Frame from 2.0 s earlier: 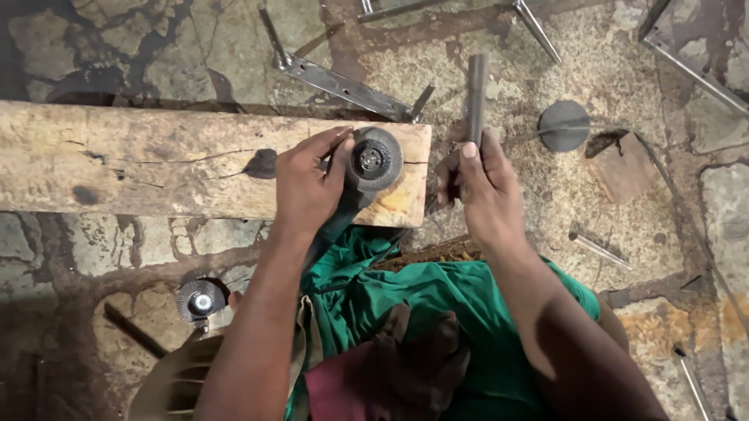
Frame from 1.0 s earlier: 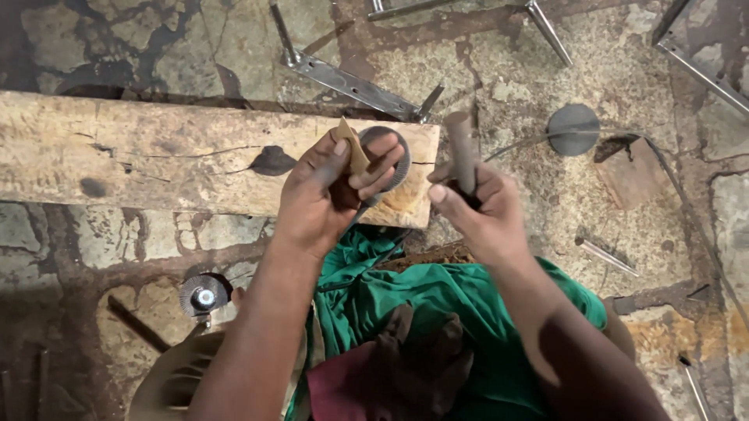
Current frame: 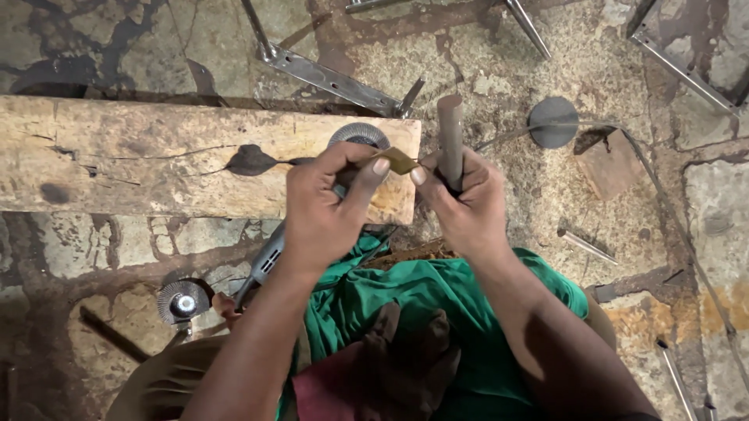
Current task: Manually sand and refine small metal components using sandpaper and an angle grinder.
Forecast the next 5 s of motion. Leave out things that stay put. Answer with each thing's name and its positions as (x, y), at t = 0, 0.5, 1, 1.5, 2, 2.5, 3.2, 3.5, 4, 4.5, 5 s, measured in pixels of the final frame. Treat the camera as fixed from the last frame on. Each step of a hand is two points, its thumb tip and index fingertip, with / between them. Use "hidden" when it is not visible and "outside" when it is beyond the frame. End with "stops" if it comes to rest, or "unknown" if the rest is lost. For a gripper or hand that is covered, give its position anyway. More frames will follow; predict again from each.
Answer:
thick steel rod: (451, 146) (438, 159) (457, 135) (474, 128) (460, 122) (472, 123) (457, 127) (440, 133) (417, 137) (399, 138) (403, 137)
small flat brass-coloured strip: (398, 160) (400, 165) (421, 172) (423, 168) (418, 164) (423, 151) (409, 146) (399, 148) (384, 149) (371, 145) (374, 139)
left hand: (383, 164)/(383, 160) (378, 176)/(381, 163) (406, 209)/(417, 204) (401, 187)/(397, 172) (382, 179)/(385, 165) (380, 200)/(337, 106) (381, 185)/(327, 109) (391, 190)/(328, 121) (392, 186)/(324, 138) (400, 202)/(345, 123) (386, 188)/(350, 131)
right hand: (416, 171)/(419, 172) (421, 168)/(436, 178) (432, 162)/(427, 165) (442, 155)/(441, 150) (453, 145)/(449, 160) (440, 149)/(440, 149) (429, 146)/(436, 159) (417, 150)/(426, 157) (402, 151)/(423, 166) (388, 152)/(414, 160) (391, 149)/(414, 155)

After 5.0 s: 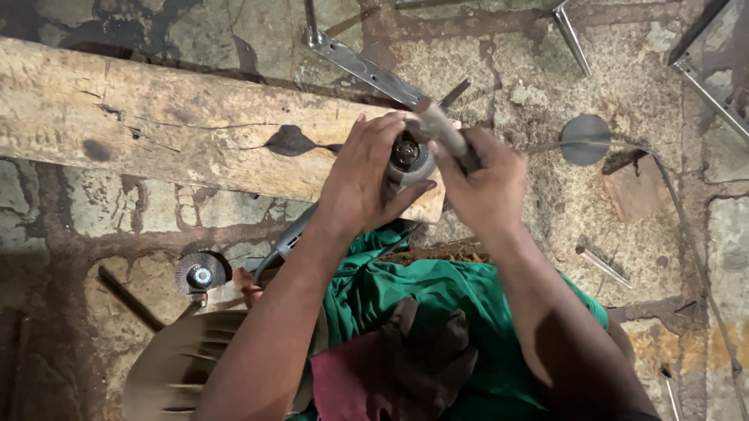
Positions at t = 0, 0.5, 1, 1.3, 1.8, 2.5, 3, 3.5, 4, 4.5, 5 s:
thick steel rod: (448, 137) (460, 133) (442, 137) (439, 141) (448, 138) (435, 142) (494, 122) (555, 132) (442, 162) (447, 155) (488, 138)
left hand: (426, 185)/(402, 123) (431, 191)/(380, 125) (432, 189)/(392, 119) (428, 184)/(403, 116) (430, 182)/(377, 136) (419, 168)/(411, 137) (411, 153)/(412, 140) (408, 149)/(412, 136) stops
right hand: (435, 146)/(457, 156) (442, 145)/(471, 166) (430, 148)/(454, 161) (431, 152)/(448, 154) (437, 147)/(458, 161) (439, 151)/(441, 144) (471, 145)/(475, 136) (514, 171)/(501, 167) (444, 195)/(440, 184) (443, 187)/(434, 190) (463, 185)/(458, 180)

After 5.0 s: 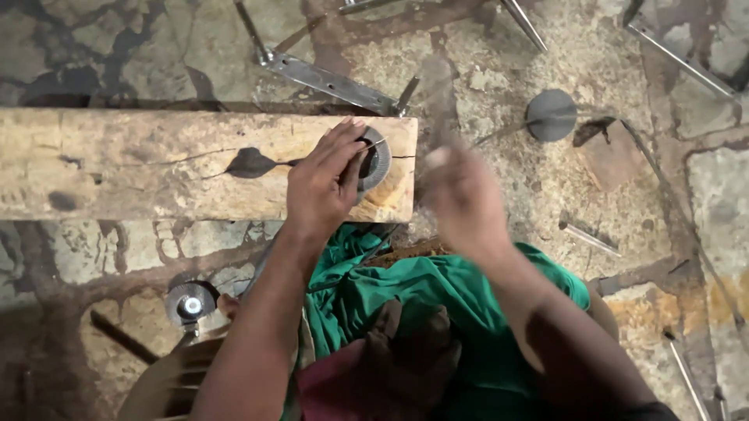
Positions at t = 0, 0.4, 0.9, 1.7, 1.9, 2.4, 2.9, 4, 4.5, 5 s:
thick steel rod: (442, 129) (419, 143) (549, 104) (551, 101) (387, 157) (422, 128) (540, 109) (460, 116) (466, 136) (393, 149)
small flat brass-coloured strip: (374, 143) (370, 142) (369, 141) (364, 139) (363, 138) (360, 137) (363, 136) (358, 134) (361, 139) (352, 144)
right hand: (425, 179)/(422, 175) (414, 175)/(413, 184) (464, 161)/(442, 158) (463, 153)/(448, 163) (416, 183)/(413, 188) (417, 177)/(414, 177) (456, 160)/(454, 158) (425, 164)/(422, 160) (455, 164)/(446, 171) (402, 182)/(414, 192)

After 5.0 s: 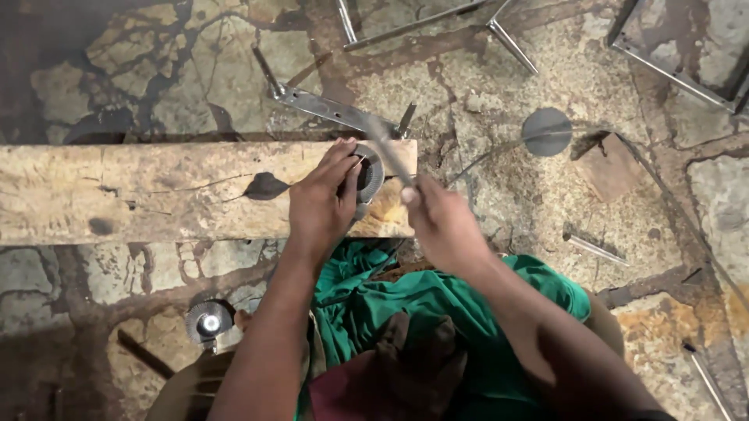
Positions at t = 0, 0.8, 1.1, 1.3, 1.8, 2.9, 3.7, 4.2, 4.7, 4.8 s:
thick steel rod: (396, 164) (449, 135) (480, 122) (455, 138) (451, 167) (449, 157) (472, 136) (466, 137) (426, 145) (422, 146)
small flat brass-coloured strip: (357, 160) (355, 149) (340, 155) (333, 147) (365, 170) (396, 165) (427, 155) (423, 156) (399, 168) (396, 168)
left hand: (357, 168)/(359, 156) (356, 159)/(356, 149) (349, 152)/(350, 139) (344, 152)/(349, 145) (361, 160)/(396, 165) (377, 174)/(383, 162) (386, 213)/(364, 138) (390, 208)/(339, 157) (387, 203)/(340, 143) (389, 203)/(338, 142)
right hand: (404, 195)/(416, 204) (440, 185)/(432, 184) (460, 164)/(447, 152) (433, 174)/(434, 164) (405, 198)/(400, 187) (410, 188)/(409, 188) (435, 167)/(437, 165) (432, 165)/(435, 162) (407, 169)/(417, 166) (403, 170)/(414, 170)

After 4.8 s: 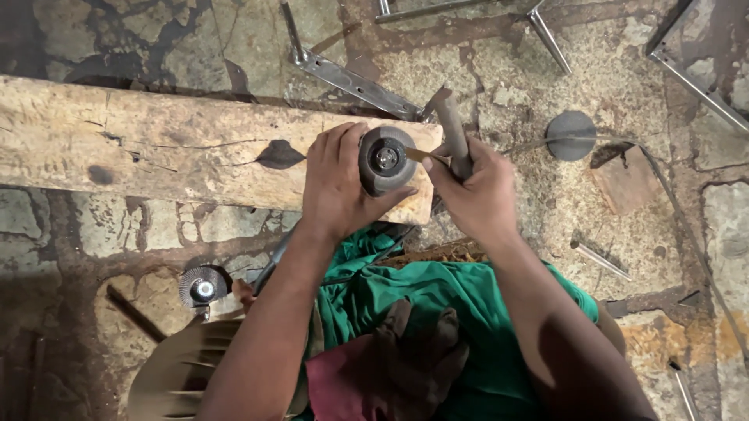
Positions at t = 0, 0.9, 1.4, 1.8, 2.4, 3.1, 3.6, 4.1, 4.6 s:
thick steel rod: (453, 137) (410, 141) (423, 139) (431, 135) (421, 140) (433, 132) (434, 157) (423, 150) (442, 140)
small flat brass-coloured strip: (423, 157) (408, 149) (400, 145) (404, 144) (399, 146) (402, 143) (404, 141) (395, 139) (398, 138)
left hand: (409, 192)/(366, 122) (395, 171)/(392, 140) (373, 143)/(383, 123) (372, 143)/(383, 121) (379, 146)/(385, 121) (393, 154)/(398, 137) (392, 154)/(397, 137) (391, 150)/(396, 129) (391, 148)/(396, 130)
right hand: (430, 159)/(440, 161) (412, 156)/(419, 151) (419, 149)/(436, 161) (426, 147)/(451, 169) (423, 150)/(433, 153) (423, 153)/(436, 138) (438, 173)/(443, 179) (435, 181)/(432, 182) (434, 165)/(439, 175)

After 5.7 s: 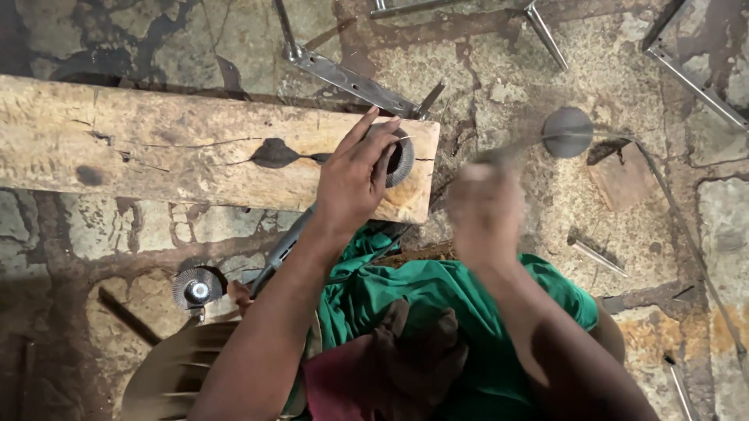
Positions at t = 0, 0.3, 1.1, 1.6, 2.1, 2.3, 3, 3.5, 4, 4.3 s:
thick steel rod: (515, 150) (547, 134) (576, 137) (449, 171) (443, 155) (522, 159) (549, 153) (414, 165) (490, 154) (459, 158)
left hand: (389, 150)/(394, 137) (392, 151)/(394, 139) (391, 151)/(392, 140) (390, 149)/(391, 139) (390, 148)/(395, 131) (391, 148)/(397, 135) (392, 149)/(399, 122) stops
right hand: (468, 172)/(458, 175) (470, 171)/(462, 172) (482, 167)/(473, 162) (457, 185)/(451, 185) (440, 186)/(443, 192) (484, 178)/(467, 186) (470, 176)/(469, 180) (433, 190)/(437, 191) (449, 190)/(447, 195) (444, 195)/(445, 191)

